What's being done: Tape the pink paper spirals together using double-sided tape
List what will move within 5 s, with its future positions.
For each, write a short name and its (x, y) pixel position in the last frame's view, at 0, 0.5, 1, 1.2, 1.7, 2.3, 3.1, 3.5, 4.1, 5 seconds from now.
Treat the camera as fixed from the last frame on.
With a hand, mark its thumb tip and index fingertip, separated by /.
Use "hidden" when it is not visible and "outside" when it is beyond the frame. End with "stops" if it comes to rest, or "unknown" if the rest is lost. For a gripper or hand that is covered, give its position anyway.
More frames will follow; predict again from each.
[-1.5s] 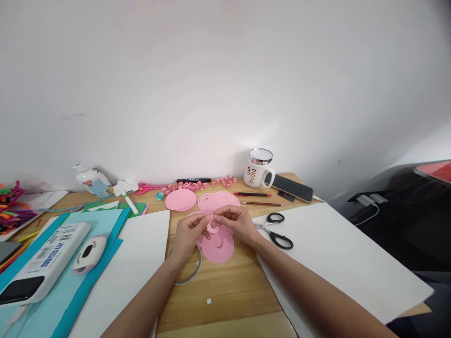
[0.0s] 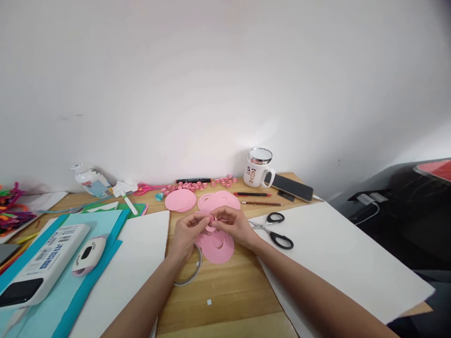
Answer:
left hand: (212, 219)/(212, 219) (209, 217)/(208, 216) (217, 224)/(213, 214) (220, 226)/(217, 225) (209, 216)/(208, 219) (210, 217)/(208, 216) (209, 219)/(208, 217) (212, 223)/(211, 210) (213, 223)/(209, 205) (212, 221)/(212, 217)
right hand: (213, 226)/(212, 217) (215, 220)/(215, 211) (217, 218)/(219, 209) (217, 219)/(219, 209) (206, 229)/(204, 229) (209, 223)/(208, 226) (211, 219)/(211, 222) (209, 222)/(214, 227) (211, 223)/(215, 225) (213, 223)/(215, 226)

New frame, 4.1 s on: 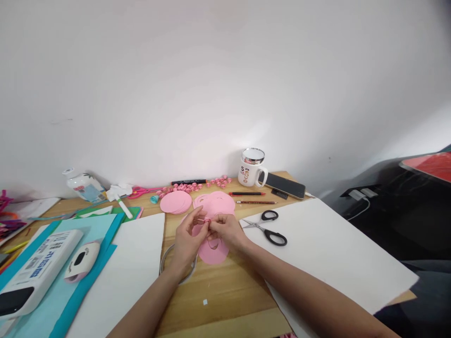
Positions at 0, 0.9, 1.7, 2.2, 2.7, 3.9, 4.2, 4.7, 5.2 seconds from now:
pink paper spiral: (207, 222) (207, 223) (208, 222) (206, 222) (206, 221) (203, 218) (189, 208) (189, 208) (193, 209)
left hand: (208, 224)/(204, 207) (207, 222)/(207, 218) (208, 222)/(208, 218) (208, 222)/(206, 218) (210, 223)/(208, 215) (202, 218)/(201, 211) (189, 212)/(189, 207) (192, 212)/(190, 206) (194, 213)/(194, 206)
right hand: (206, 224)/(211, 226) (209, 224)/(211, 226) (209, 222)/(208, 221) (209, 221)/(206, 221) (210, 222)/(207, 221) (209, 221)/(206, 218) (188, 278)/(187, 275) (196, 267)/(187, 270) (218, 254)/(204, 243)

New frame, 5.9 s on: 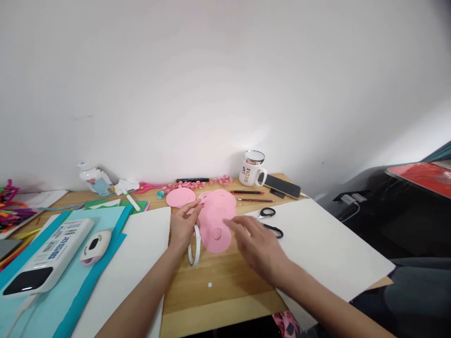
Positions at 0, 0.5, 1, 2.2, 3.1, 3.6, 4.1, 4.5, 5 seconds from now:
pink paper spiral: (202, 202) (200, 203) (199, 202) (202, 202) (208, 209) (211, 213) (207, 211) (205, 211) (210, 212)
roll of double-sided tape: (194, 245) (193, 245) (193, 244) (194, 247) (192, 251) (194, 254) (193, 250) stops
black-handled scissors: (264, 221) (262, 220) (260, 216) (219, 246) (221, 252) (223, 251) (268, 226) (268, 227) (265, 224)
left hand: (202, 207)/(200, 201) (202, 206)/(200, 202) (201, 206)/(199, 201) (203, 208)/(203, 202) (211, 213)/(211, 207) (214, 215)/(215, 211) (209, 214)/(211, 209) stops
right hand: (245, 238)/(226, 224) (273, 223)/(257, 217) (270, 217)/(253, 208) (219, 260)/(212, 244) (219, 262)/(219, 253) (227, 248)/(217, 241) (278, 232)/(260, 221) (259, 215)/(255, 218) (254, 217)/(255, 220)

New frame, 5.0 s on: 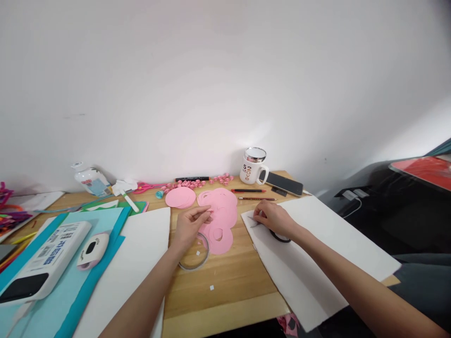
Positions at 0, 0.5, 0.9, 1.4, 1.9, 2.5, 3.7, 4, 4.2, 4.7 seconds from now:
pink paper spiral: (210, 212) (213, 214) (213, 215) (217, 222) (218, 222) (216, 218) (219, 221) stops
left hand: (211, 213)/(211, 208) (213, 215)/(214, 210) (214, 215)/(215, 211) (218, 222)/(221, 219) (220, 221)/(221, 220) (217, 217)/(218, 214) (216, 222)/(222, 218) stops
right hand: (256, 216)/(257, 219) (255, 215)/(256, 219) (256, 211)/(257, 216) (223, 222)/(225, 226) (224, 224)/(226, 226) (220, 218)/(220, 216) (223, 222)/(221, 223) stops

